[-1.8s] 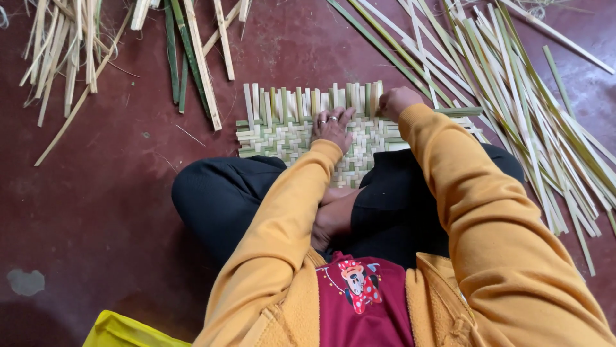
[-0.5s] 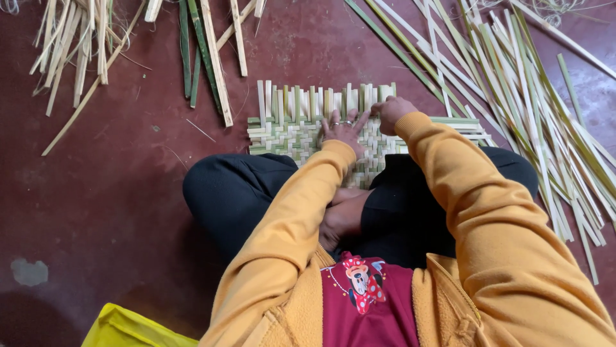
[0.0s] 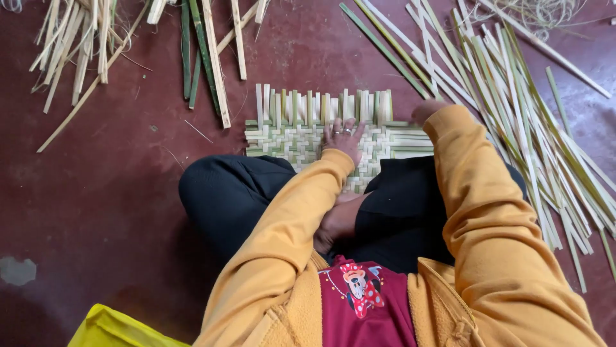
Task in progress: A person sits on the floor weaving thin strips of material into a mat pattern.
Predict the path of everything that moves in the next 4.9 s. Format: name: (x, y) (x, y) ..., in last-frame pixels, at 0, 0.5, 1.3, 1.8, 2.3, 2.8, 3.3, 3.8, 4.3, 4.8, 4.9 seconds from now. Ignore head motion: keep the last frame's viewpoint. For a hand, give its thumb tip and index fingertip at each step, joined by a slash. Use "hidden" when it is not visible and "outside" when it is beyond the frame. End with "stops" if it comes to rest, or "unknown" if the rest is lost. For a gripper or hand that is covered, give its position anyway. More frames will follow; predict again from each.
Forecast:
left hand: (356, 151)/(363, 122) (387, 140)/(399, 105) (384, 139)/(385, 139) (387, 104)/(385, 111) (296, 155)/(302, 136) (289, 146)/(298, 126) (294, 149)/(303, 124) (290, 151)/(302, 125) (293, 152)/(303, 126) (272, 125)/(267, 126) (267, 143)/(270, 130)
right hand: (419, 120)/(412, 116) (410, 122)/(405, 120) (401, 95)/(397, 95) (381, 144)/(378, 139) (385, 133)/(386, 121) (389, 139)/(383, 128) (331, 142)/(322, 126) (317, 151)/(320, 129) (322, 155)/(321, 128) (359, 139)/(361, 127) (361, 142)/(359, 127)

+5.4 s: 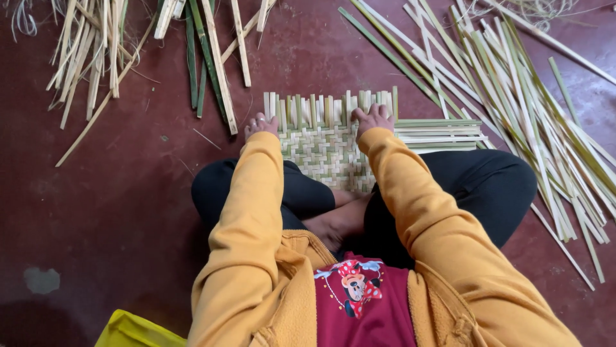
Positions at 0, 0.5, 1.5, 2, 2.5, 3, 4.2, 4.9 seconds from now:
left hand: (270, 133)/(274, 126) (270, 138)/(271, 128) (271, 144)/(272, 128) (270, 118)/(255, 93) (264, 117)/(257, 92) (261, 119)/(263, 105) (268, 115)/(275, 101) (275, 127)/(278, 122)
right hand: (364, 135)/(355, 120) (347, 121)/(344, 110) (308, 144)/(304, 123) (310, 141)/(304, 118) (308, 133)/(301, 113) (307, 138)/(298, 120) (284, 132)/(274, 105) (293, 115)/(287, 87)

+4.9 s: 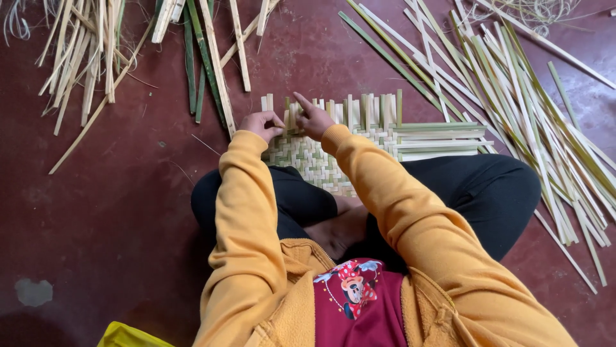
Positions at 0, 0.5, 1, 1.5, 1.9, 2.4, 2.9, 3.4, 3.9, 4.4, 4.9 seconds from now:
pale bamboo strip: hidden hidden hidden hidden hidden hidden hidden hidden (477, 105) (527, 40) (612, 45)
left hand: (280, 132)/(282, 127) (285, 133)/(286, 130) (295, 117)/(294, 101) (297, 129)/(298, 126) (300, 122)/(303, 107) (310, 115)/(310, 112) (300, 119)/(310, 105) (299, 125)/(312, 107) (293, 126)/(306, 108) stops
right hand: (297, 120)/(291, 93) (293, 112)/(289, 104) (300, 118)/(284, 101) (310, 109)/(304, 97) (311, 112)/(308, 108) (330, 113)/(322, 102) (473, 109)/(467, 101) (465, 106)/(458, 100) (467, 105)/(460, 104) (522, 83)/(518, 76) outside

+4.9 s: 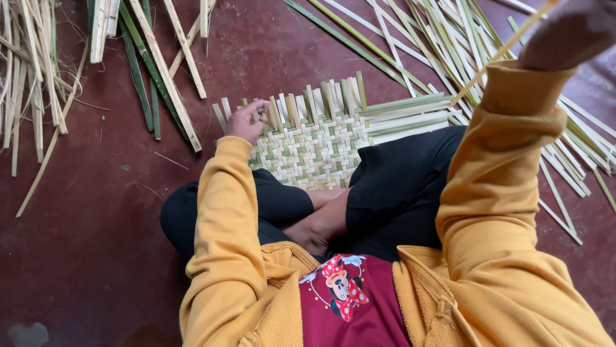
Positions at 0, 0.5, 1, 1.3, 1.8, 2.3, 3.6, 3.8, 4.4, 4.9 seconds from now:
pale bamboo strip: (549, 8) (544, 20) (430, 14) (358, 42) (433, 18) (433, 29) (326, 95) (337, 99) (334, 105) (337, 99)
left hand: (256, 126)/(268, 106) (255, 129)/(269, 106) (257, 129)/(272, 106) (261, 127)/(272, 107) (257, 131)/(273, 106) (257, 130)/(271, 107) (262, 147)/(276, 110) (264, 149)/(276, 110) (261, 136)/(267, 98) (251, 126)/(255, 120)
right hand: (614, 26)/(595, 27) (529, 66)/(522, 72) outside (398, 23)/(399, 24) (490, 5)/outside outside (307, 95)/(303, 94) (316, 100)/(312, 100) (316, 106)/(309, 107) (274, 126)/(265, 121)

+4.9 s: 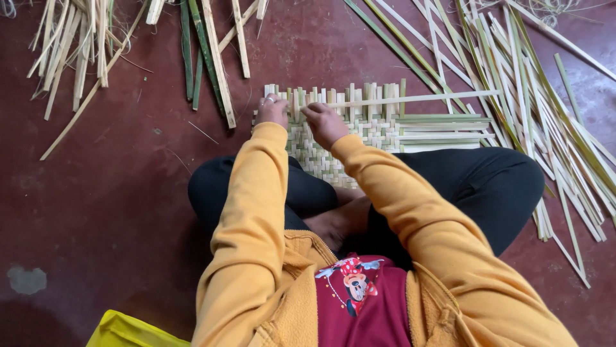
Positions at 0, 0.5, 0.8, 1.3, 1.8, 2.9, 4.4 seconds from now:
pale bamboo strip: (375, 101) (378, 99) (375, 110) (373, 116) (372, 114) (364, 132) (378, 104)
left hand: (283, 114)/(289, 109) (285, 119)/(289, 109) (285, 126)/(289, 111) (282, 122)/(288, 112) (288, 124)/(285, 105) (322, 116)/(330, 119) (311, 102)/(310, 102)
right hand: (309, 118)/(302, 112) (306, 123)/(309, 107) (306, 128)/(308, 110) (318, 133)/(307, 114) (329, 141)/(321, 116) (332, 107)/(329, 81) (325, 109)/(336, 107)

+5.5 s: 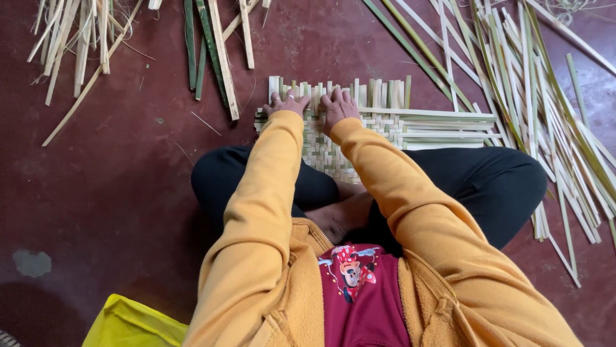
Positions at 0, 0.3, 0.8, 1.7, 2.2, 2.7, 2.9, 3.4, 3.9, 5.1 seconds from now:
pale bamboo strip: (376, 111) (377, 109) (377, 106) (376, 111) (366, 125) (358, 69) (372, 90) (390, 91) (379, 95) (377, 103)
left hand: (289, 116)/(306, 103) (290, 128)/(302, 91) (300, 117)/(303, 94) (344, 104)/(347, 102) (338, 109)/(342, 111) (335, 101)/(338, 97) (339, 102)/(341, 100) (327, 99)/(335, 87) (329, 106)/(336, 102) (352, 107)/(366, 87)
right hand: (326, 124)/(325, 108) (339, 123)/(324, 91) (360, 140)/(352, 105) (360, 154)/(349, 121) (345, 81)/(343, 70) (344, 102)/(346, 103) (341, 114)/(343, 112) (366, 97)/(358, 91) (360, 99)/(353, 101) (384, 114)/(380, 107)

